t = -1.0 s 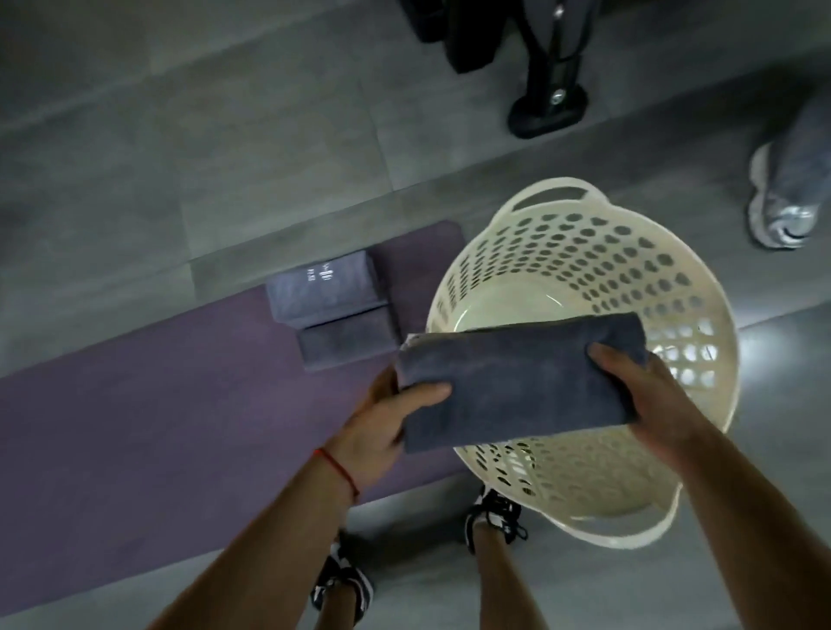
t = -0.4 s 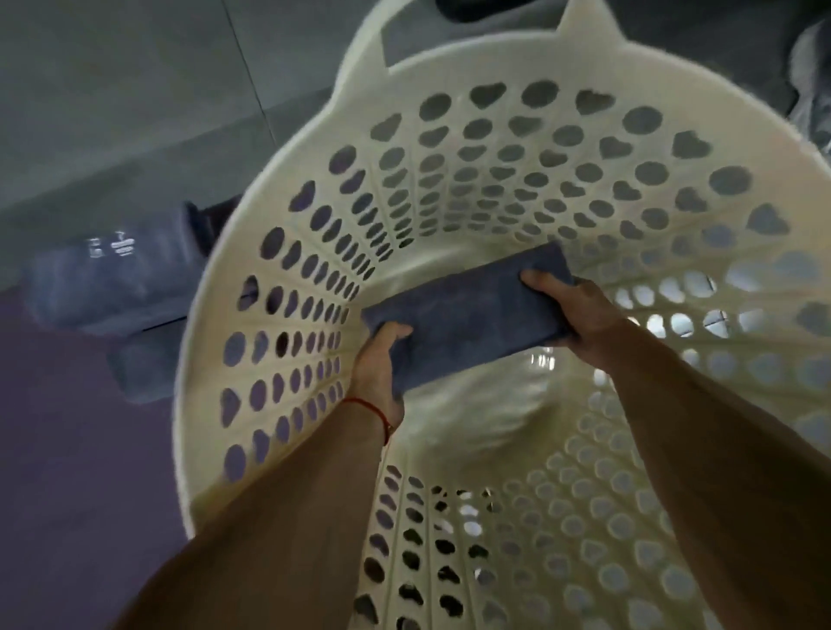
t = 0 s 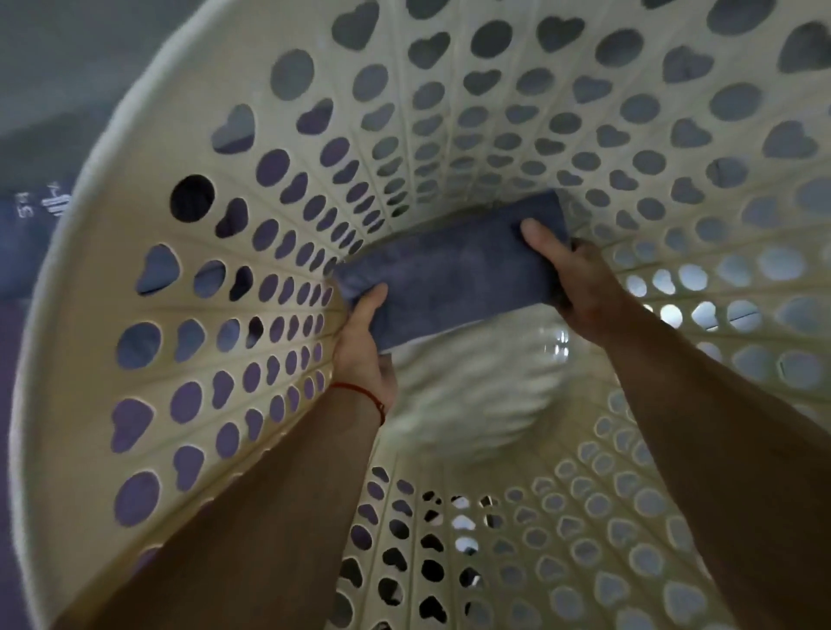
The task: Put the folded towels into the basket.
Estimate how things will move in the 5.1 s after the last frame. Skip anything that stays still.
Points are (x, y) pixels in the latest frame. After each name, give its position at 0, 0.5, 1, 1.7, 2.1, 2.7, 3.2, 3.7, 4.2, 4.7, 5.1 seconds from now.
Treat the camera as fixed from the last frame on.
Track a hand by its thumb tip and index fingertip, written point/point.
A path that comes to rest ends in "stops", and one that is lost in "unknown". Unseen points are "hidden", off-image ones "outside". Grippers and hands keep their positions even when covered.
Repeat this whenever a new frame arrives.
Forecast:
plain gray folded towel: (452, 270) (454, 250) (446, 265) (446, 265) (446, 265) (446, 265) (446, 265) (446, 265) hidden hidden hidden
plain gray folded towel: (100, 343) (100, 343) (100, 343) (100, 343) (100, 343) (140, 382) hidden (503, 374) (449, 259) (461, 250) (461, 250)
left hand: (387, 285)/(382, 278) (440, 341)/(419, 260) (445, 377)/(434, 271) outside (41, 396)/(34, 380) (103, 395)/(110, 393) unknown
right hand: (522, 223)/(511, 235) (453, 274)/(481, 223) (457, 299)/(482, 228) unknown

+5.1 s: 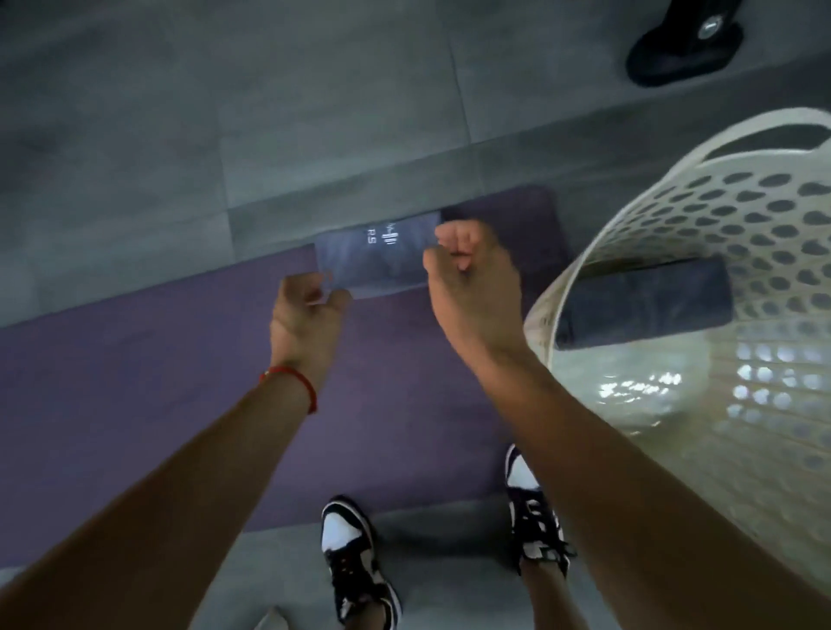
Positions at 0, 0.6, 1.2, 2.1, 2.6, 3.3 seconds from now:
gray folded towel with white logo: (379, 255) (381, 258) (379, 293) outside (734, 411) (622, 371)
left hand: (349, 289)/(326, 282) (320, 239)/(352, 251) (333, 290)/(335, 283) (720, 409)/(645, 242) (658, 429)/(626, 397) (578, 378)/(558, 375)
right hand: (436, 251)/(439, 234) (434, 230)/(439, 234) (432, 270)/(437, 263) outside outside (696, 358)/(690, 350)

